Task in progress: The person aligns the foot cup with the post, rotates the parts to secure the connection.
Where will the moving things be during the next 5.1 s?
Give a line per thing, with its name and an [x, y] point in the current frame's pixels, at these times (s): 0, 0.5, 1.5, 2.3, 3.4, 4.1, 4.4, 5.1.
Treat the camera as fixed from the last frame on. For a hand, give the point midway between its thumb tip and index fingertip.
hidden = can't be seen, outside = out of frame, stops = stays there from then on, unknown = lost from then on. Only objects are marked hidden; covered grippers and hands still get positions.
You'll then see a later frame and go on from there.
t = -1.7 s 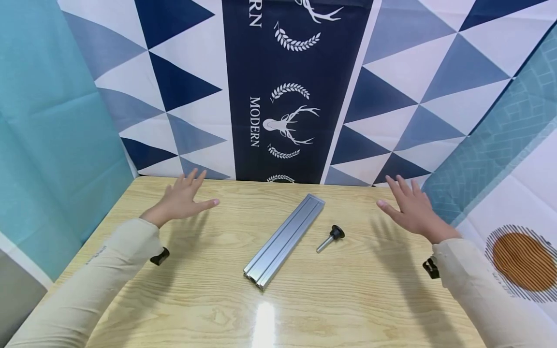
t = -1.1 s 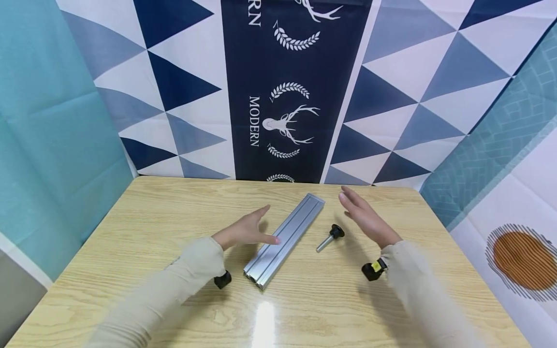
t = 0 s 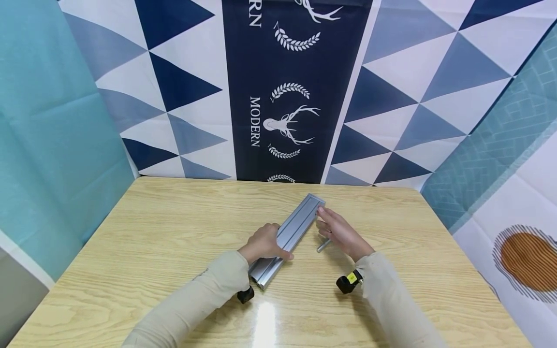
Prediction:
silver aluminum profile post: [286, 241] [286, 240] [285, 240] [286, 231] [288, 217] [291, 201] stops
left hand: [296, 245] [296, 244] [294, 240] [291, 234] [293, 207] [293, 204] [293, 210] [294, 216]
right hand: [330, 208] [326, 211] [330, 211] [314, 209] [314, 185] [310, 178] [310, 184] [310, 192]

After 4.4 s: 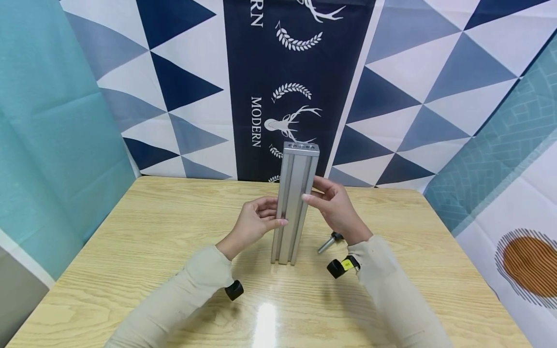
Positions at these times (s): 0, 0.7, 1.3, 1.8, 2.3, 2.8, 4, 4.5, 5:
black foot cup with threaded stem: [332, 240] [332, 240] [332, 240] [332, 240] [332, 240] [332, 240] [331, 244] [332, 221] [342, 157]
left hand: [294, 211] [295, 218] [294, 222] [302, 209] [303, 198] [306, 188] stops
right hand: [311, 186] [310, 194] [314, 192] [325, 189] [356, 201] [349, 226] [346, 232] [349, 209] [364, 141]

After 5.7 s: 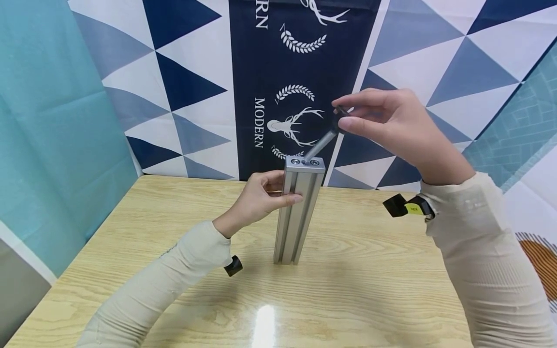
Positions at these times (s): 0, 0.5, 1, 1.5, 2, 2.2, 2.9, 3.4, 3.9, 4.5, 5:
black foot cup with threaded stem: [330, 133] [322, 133] [315, 132] [309, 131] stops
right hand: [347, 114] [332, 116] [317, 118] [311, 121] [316, 113] [319, 114] [320, 109] [320, 114] [322, 120] [316, 114] [320, 122]

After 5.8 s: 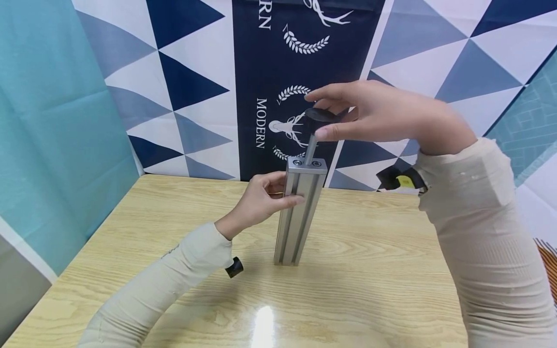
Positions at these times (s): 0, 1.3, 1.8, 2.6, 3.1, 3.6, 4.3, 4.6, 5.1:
left hand: [310, 190] [310, 191] [310, 192] [305, 202] [301, 209] stops

